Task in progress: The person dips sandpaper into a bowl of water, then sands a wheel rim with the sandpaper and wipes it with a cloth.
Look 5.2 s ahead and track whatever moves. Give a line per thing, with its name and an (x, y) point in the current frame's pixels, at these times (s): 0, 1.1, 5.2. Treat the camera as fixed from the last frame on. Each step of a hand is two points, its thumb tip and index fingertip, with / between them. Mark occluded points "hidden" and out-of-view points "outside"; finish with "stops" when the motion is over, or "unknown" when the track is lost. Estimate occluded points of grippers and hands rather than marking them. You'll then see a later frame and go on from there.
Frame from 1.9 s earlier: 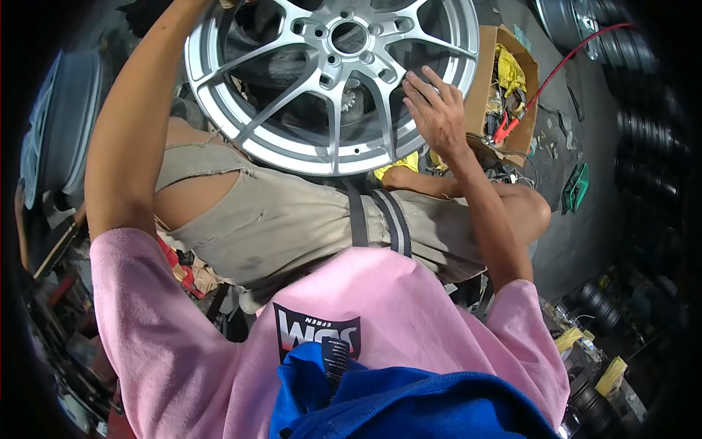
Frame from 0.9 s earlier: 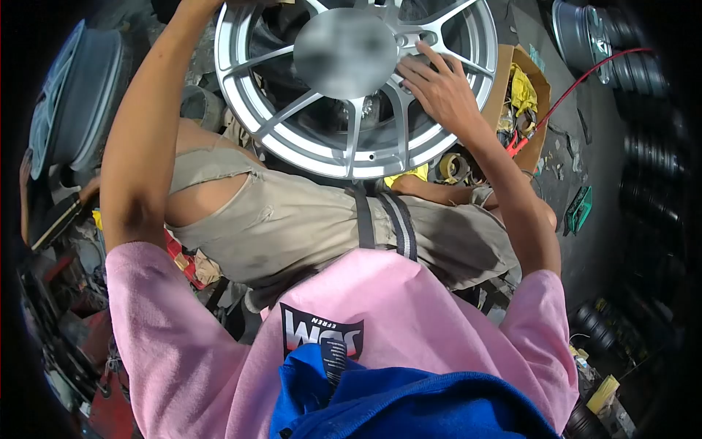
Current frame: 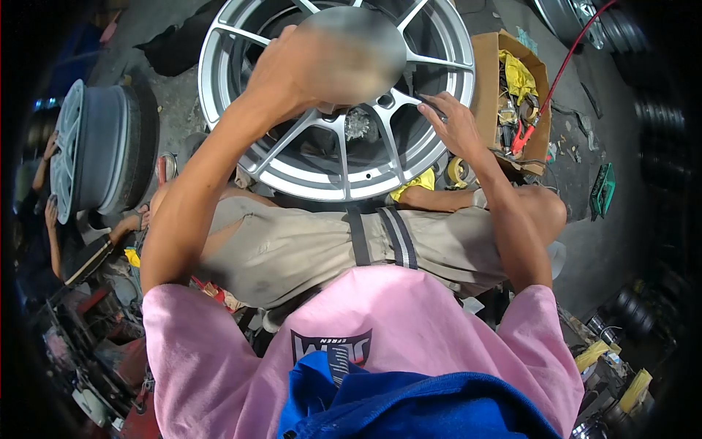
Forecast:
gray sandpaper piece: (432, 105) (420, 128) hidden
left hand: (346, 84)/(338, 45) (303, 88)/(263, 125) unknown
right hand: (422, 107)/(427, 100) (414, 119)/(419, 133) unknown

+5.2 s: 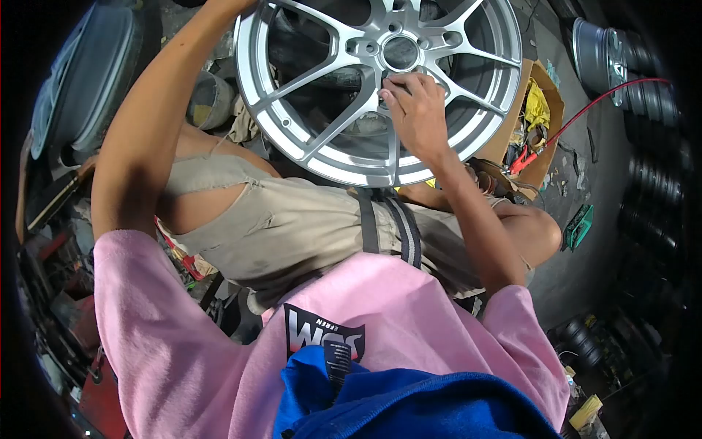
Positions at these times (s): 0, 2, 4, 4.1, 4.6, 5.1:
gray sandpaper piece: hidden (446, 79) hidden (447, 69) (455, 78) (462, 86)

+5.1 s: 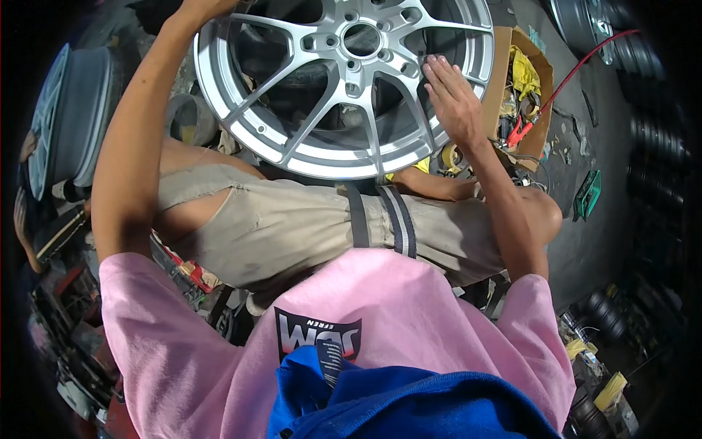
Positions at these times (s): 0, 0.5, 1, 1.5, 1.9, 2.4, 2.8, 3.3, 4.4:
gray sandpaper piece: (430, 61) (413, 65) (396, 85) (379, 106) (375, 95) (359, 98) (346, 100) (358, 112) (455, 104)
beige cloth: hidden hidden hidden (347, 7) (282, 5) (317, 1) (329, 5) (365, 24) outside
left hand: outside outside outside outside outside outside outside (338, 29)/outside (249, 2)/outside
right hand: (426, 94)/(423, 74) (414, 89)/(414, 68) (390, 95)/(387, 76) (370, 134)/(368, 112) (365, 127)/(364, 104) (332, 121)/(332, 95) (326, 129)/(327, 104) (376, 104)/(370, 98) (471, 100)/(461, 105)

